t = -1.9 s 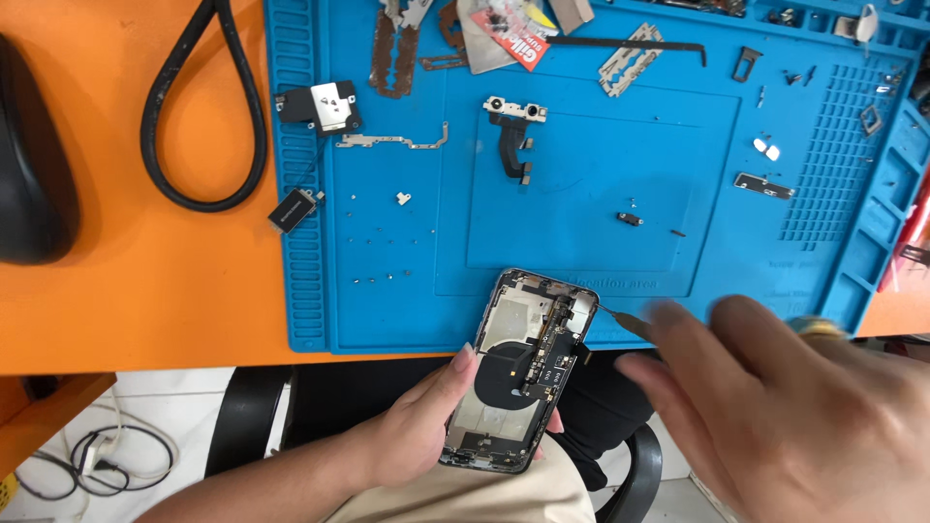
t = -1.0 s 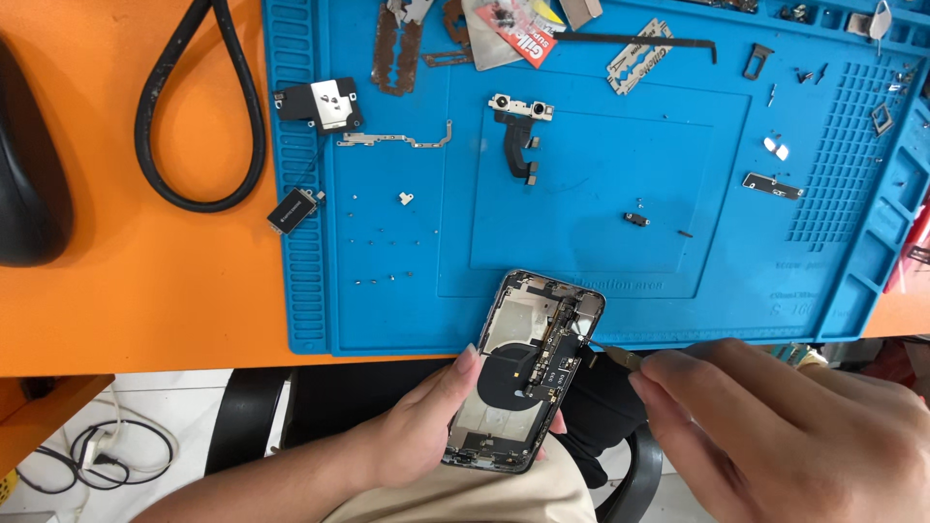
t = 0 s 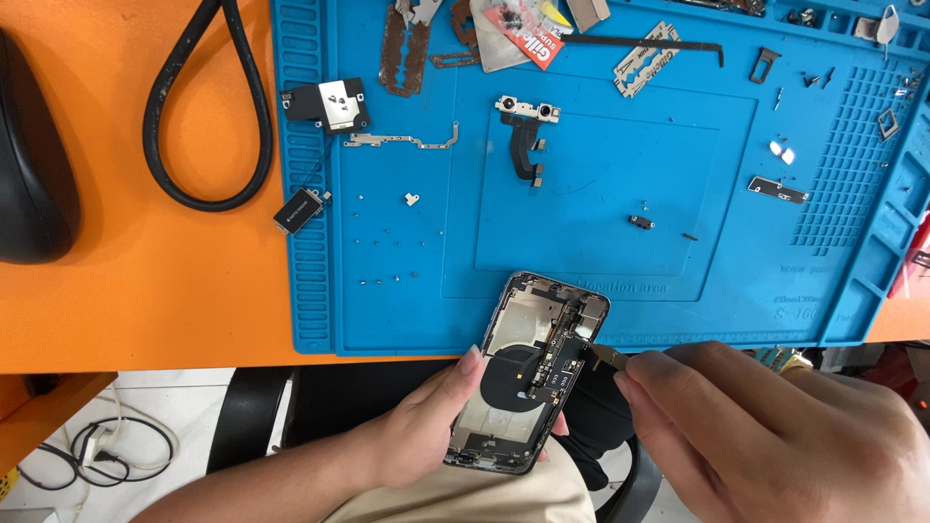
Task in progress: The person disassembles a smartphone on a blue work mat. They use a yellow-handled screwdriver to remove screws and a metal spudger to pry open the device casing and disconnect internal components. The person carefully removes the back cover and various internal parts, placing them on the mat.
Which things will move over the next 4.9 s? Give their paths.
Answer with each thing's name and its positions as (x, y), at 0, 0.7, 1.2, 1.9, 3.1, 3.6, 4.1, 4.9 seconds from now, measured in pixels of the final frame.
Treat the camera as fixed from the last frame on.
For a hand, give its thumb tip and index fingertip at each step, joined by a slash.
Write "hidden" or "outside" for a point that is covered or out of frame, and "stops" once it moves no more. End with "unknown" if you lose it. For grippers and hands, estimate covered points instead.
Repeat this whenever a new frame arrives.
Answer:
yellow-handled screwdriver: (615, 357) (632, 394) (596, 357) (612, 360) (722, 244) (759, 255) (724, 220) (654, 324)
left hand: (477, 357)/(556, 399) (480, 352)/(557, 411) (479, 356)/(558, 403) (478, 357)/(558, 400) (481, 361)/(559, 420) (480, 355)/(555, 404) (482, 358)/(560, 390) (478, 353)/(553, 402)
right hand: (631, 406)/(648, 381) (585, 493)/(582, 372) (605, 460)/(614, 378) (648, 427)/(638, 382) (716, 243)/(693, 149) (726, 264)/(722, 206) (700, 224)/(696, 144) (629, 362)/(594, 309)

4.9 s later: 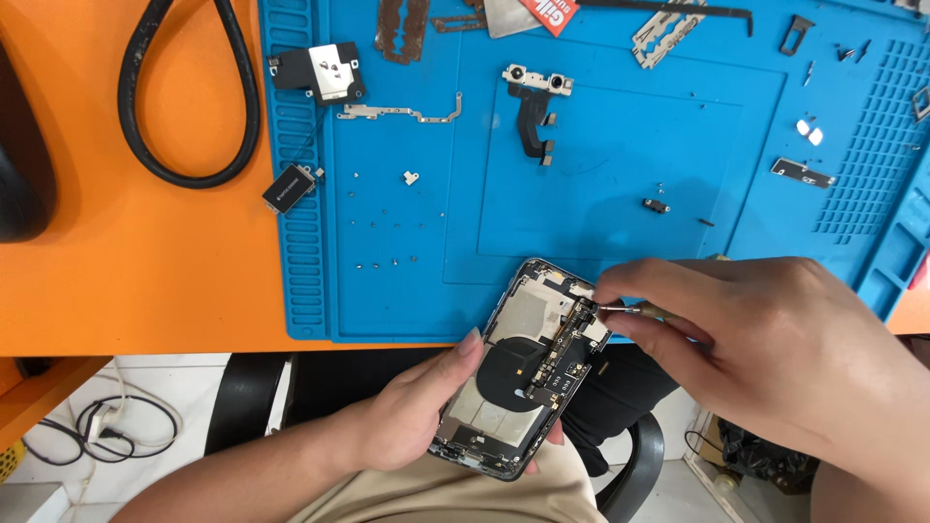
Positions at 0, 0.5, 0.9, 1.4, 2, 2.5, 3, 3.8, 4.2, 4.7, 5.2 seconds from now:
yellow-handled screwdriver: (661, 315) (671, 310) (646, 314) (839, 123) (689, 340) (685, 351) (669, 323) (652, 332) (645, 324) (651, 315) (637, 314)
silver rectangular shield plate: (599, 325) (600, 317) (604, 323) (730, 132) (701, 129) stops
left hand: (478, 343)/(555, 394) (482, 344)/(549, 411) (480, 343)/(549, 421) (482, 343)/(546, 404) (480, 344)/(551, 411) (478, 344)/(550, 402) (475, 342)/(548, 422) (476, 351)/(549, 379) (477, 350)/(550, 397) (477, 350)/(545, 402) (474, 347)/(546, 415)
right hand: (633, 354)/(599, 299) (639, 331)/(620, 304) (642, 336)/(611, 308) (752, 143)/(767, 141) (647, 348)/(622, 314) (654, 345)/(623, 316) (620, 321)/(600, 323) (687, 388)/(675, 339) (687, 372)/(663, 328) (701, 347)/(645, 313) (696, 358)/(651, 316)

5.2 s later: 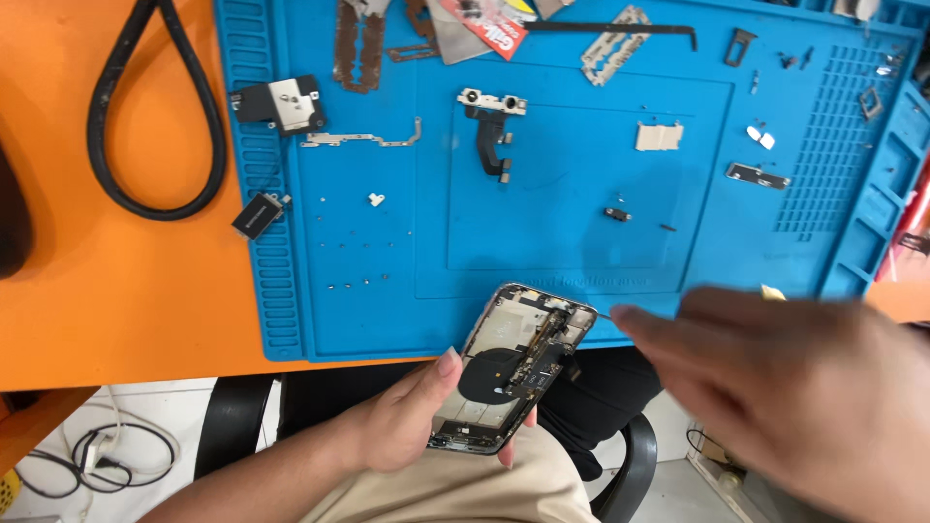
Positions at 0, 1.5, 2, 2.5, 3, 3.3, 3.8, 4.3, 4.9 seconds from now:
yellow-handled screwdriver: (613, 318) (619, 323) (714, 334) (716, 298) (651, 371) (618, 373) (812, 118) (820, 199) (664, 382)
dual-lens rear camera module: (575, 324) (575, 324) (575, 324) (575, 324) (581, 331) (581, 335) (706, 53) (680, 82) (680, 82)
right hand: (672, 358)/(627, 320) (664, 378)/(634, 329) (661, 335)/(617, 323) (662, 327)/(618, 324) (637, 362)/(581, 327) (634, 373)/(574, 339) (743, 67)/(733, 70) (751, 169)/(737, 144) (624, 352)/(629, 314)

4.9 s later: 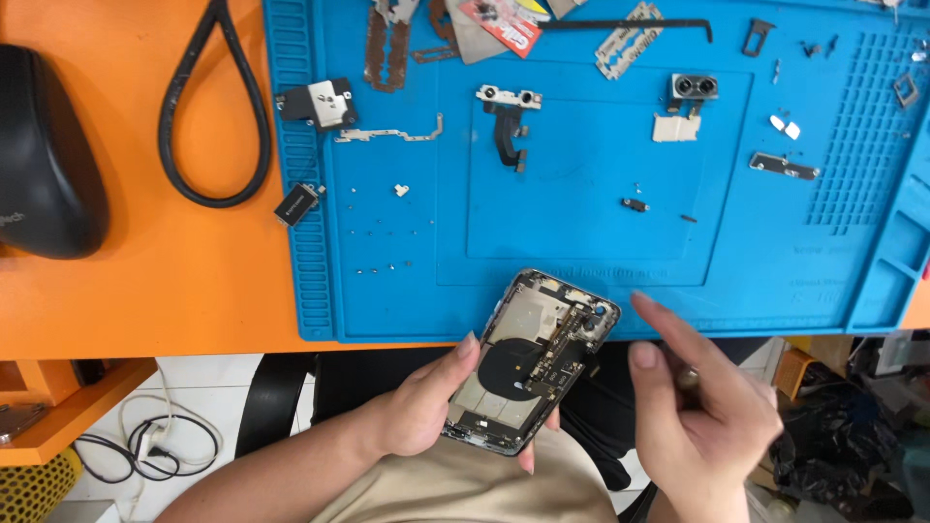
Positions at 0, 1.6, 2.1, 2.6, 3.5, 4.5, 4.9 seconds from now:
gray precision screwdriver: hidden outside (737, 357) (680, 350) (623, 322) (593, 309) (595, 310)
left hand: (473, 344)/(555, 403) (475, 332)/(571, 358) (477, 335)/(560, 373) (478, 335)/(560, 376) (474, 330)/(555, 392) (471, 331)/(553, 388) (473, 332)/(553, 382)
right hand: (645, 347)/(650, 311) outside (691, 361)/(721, 335) (625, 348)/(649, 319) (591, 367)/(646, 340) (613, 366)/(580, 301) (603, 373)/(579, 320)

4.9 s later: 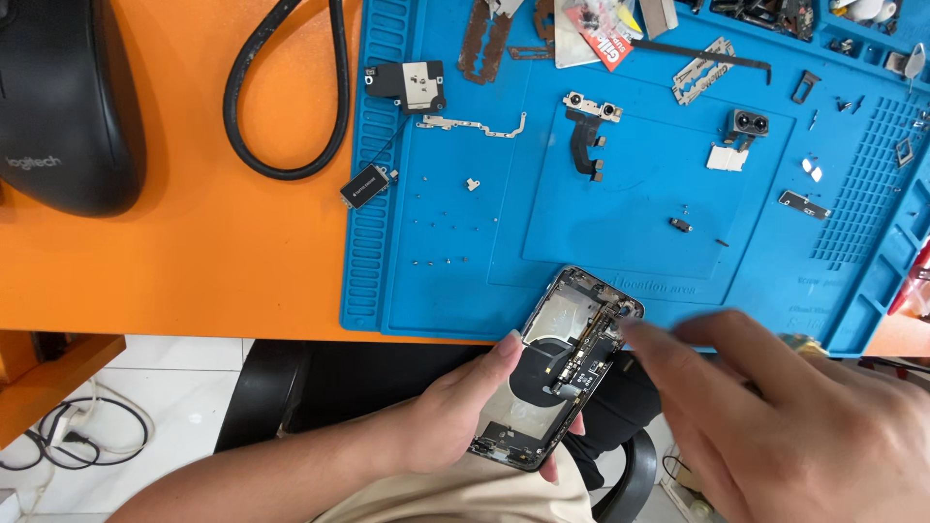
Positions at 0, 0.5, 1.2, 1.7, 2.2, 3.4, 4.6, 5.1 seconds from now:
gray precision screwdriver: (647, 331) (650, 336) (719, 249) (764, 231) (675, 358) (661, 322) (622, 329) (632, 331)
right hand: (651, 392)/(630, 339) (663, 380)/(649, 346) (709, 233)/(691, 159) (767, 249)/(741, 176) (666, 356)/(615, 307) (642, 348)/(598, 321) (638, 329)/(603, 301) (650, 323)/(599, 298)

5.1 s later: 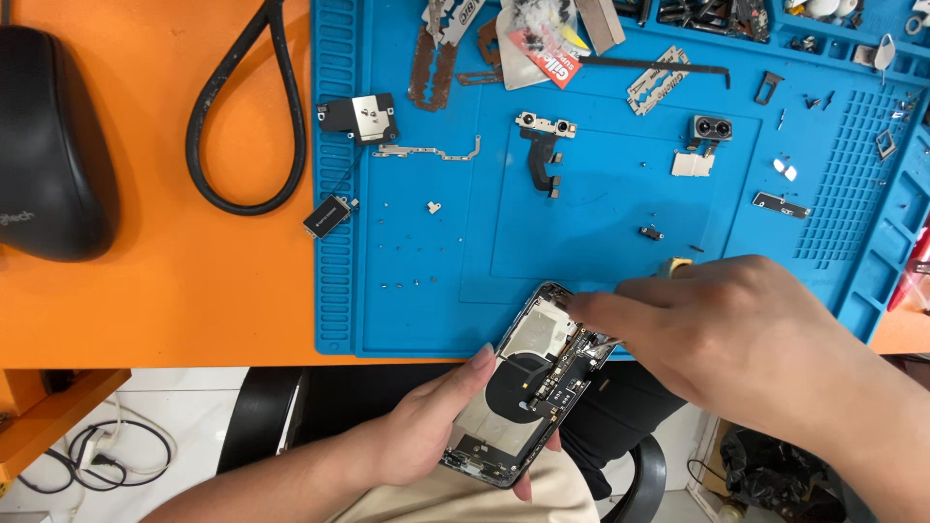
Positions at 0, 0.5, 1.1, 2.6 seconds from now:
gray precision screwdriver: (610, 341) (615, 343) (621, 345) (784, 236)
small black bracket: (564, 302) (554, 298) (568, 303) (641, 170)
right hand: (629, 332)/(575, 309) (636, 324)/(574, 305) (630, 325)/(584, 308) (715, 226)/(711, 217)

